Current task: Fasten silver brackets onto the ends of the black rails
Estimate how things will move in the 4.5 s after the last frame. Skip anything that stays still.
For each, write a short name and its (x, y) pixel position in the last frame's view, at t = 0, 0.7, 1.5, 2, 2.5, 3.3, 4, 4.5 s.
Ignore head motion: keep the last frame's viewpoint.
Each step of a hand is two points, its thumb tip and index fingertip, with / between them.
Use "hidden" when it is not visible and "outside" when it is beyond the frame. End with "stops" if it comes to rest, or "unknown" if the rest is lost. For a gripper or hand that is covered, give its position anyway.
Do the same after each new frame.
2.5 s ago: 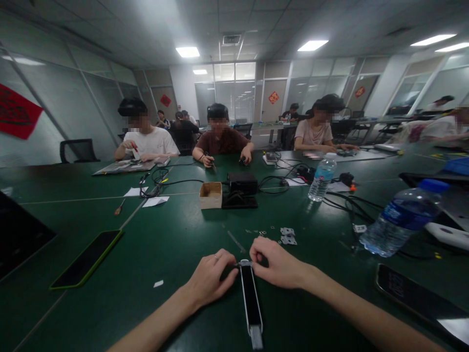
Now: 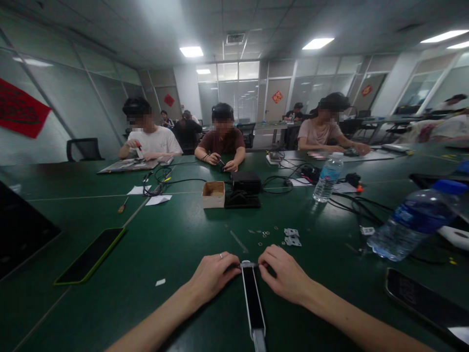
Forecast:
right hand: (262, 265)/(259, 268) (268, 233)/(265, 233) (269, 238)/(264, 235) (269, 239)/(268, 238) (269, 244)/(268, 241) (269, 260)/(269, 258) (242, 267)/(241, 266) (248, 251)/(246, 251)

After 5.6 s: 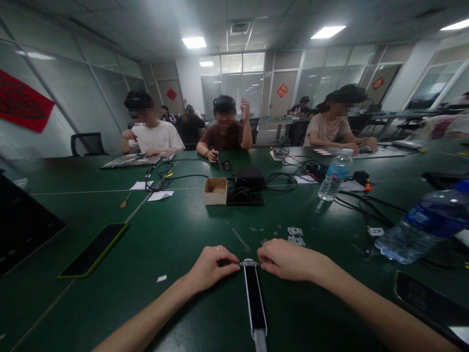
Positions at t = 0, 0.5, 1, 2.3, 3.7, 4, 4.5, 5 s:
right hand: (263, 266)/(264, 268) (262, 266)/(265, 270) (275, 235)/(272, 237) (245, 256)/(244, 262) (253, 254)/(249, 256) (272, 265)/(272, 269) (265, 266)/(268, 272) (264, 267)/(269, 273)

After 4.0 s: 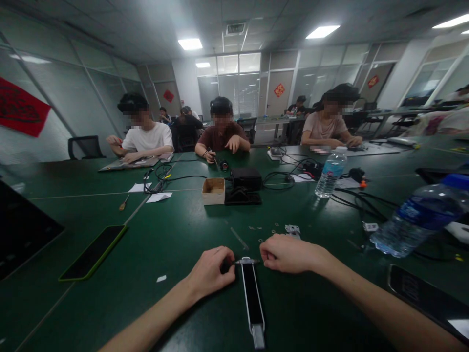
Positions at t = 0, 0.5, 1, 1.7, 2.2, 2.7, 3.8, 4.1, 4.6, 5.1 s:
left hand: (231, 268)/(234, 265) (232, 267)/(235, 265) (232, 267)/(235, 264) (233, 267)/(237, 262) (237, 266)/(239, 262) (236, 267)/(239, 264) (234, 256)/(236, 255) (234, 259)/(236, 259) (230, 263)/(234, 258) (233, 266)/(236, 263)
right hand: (269, 262)/(269, 267) (262, 264)/(266, 269) (262, 265)/(266, 271) (262, 265)/(266, 271) (264, 264)/(268, 269) (282, 225)/(280, 228) (247, 251)/(244, 253) (238, 256)/(237, 257) (249, 252)/(250, 251) (261, 264)/(263, 268)

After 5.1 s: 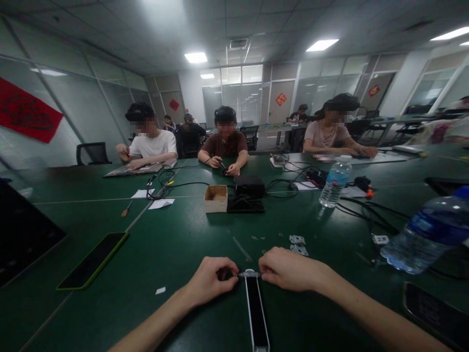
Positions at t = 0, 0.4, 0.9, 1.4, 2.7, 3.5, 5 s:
silver metal bracket: (299, 249) (299, 249) (299, 249) (299, 249) (243, 256) (228, 270) (233, 277)
left hand: (236, 279)/(239, 275) (237, 278)/(244, 274) (238, 278)/(244, 274) (238, 280)/(244, 271) (234, 261)/(234, 258) (226, 267)/(228, 262) (232, 282)/(236, 281)
right hand: (265, 277)/(267, 282) (263, 276)/(264, 280) (271, 266)/(269, 267) (303, 240)/(297, 236) (249, 254)/(247, 253) (270, 278)/(269, 280) (285, 248)/(286, 248)

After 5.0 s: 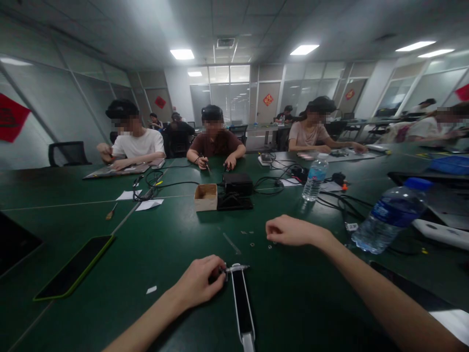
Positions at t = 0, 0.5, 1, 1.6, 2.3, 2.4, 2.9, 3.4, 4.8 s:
silver metal bracket: hidden (281, 228) (250, 264) (246, 267) (250, 267) stops
right hand: (271, 240)/(272, 241) (289, 234)/(287, 234) (255, 271)/(249, 270) (249, 279)/(240, 267) (251, 273)/(250, 269) (255, 263)/(253, 259) (258, 242)/(253, 240) (253, 255)/(251, 256) (255, 269)/(255, 273)

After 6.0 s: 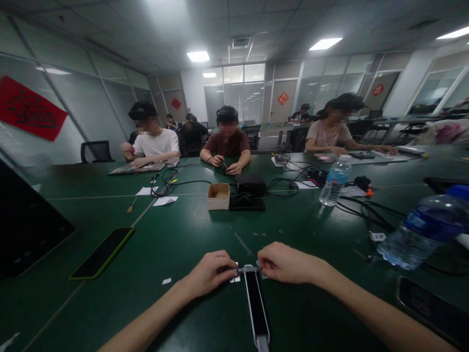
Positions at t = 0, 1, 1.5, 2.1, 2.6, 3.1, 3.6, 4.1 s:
small metal nut: hidden hidden (287, 245) (287, 245) (266, 260) (260, 263) stops
right hand: (267, 272)/(268, 275) (273, 253)/(272, 253) (285, 232)/(281, 234) (286, 232)/(282, 234) (271, 258)/(267, 262) (264, 266)/(260, 263) (261, 264)/(258, 262) (264, 271)/(257, 263)

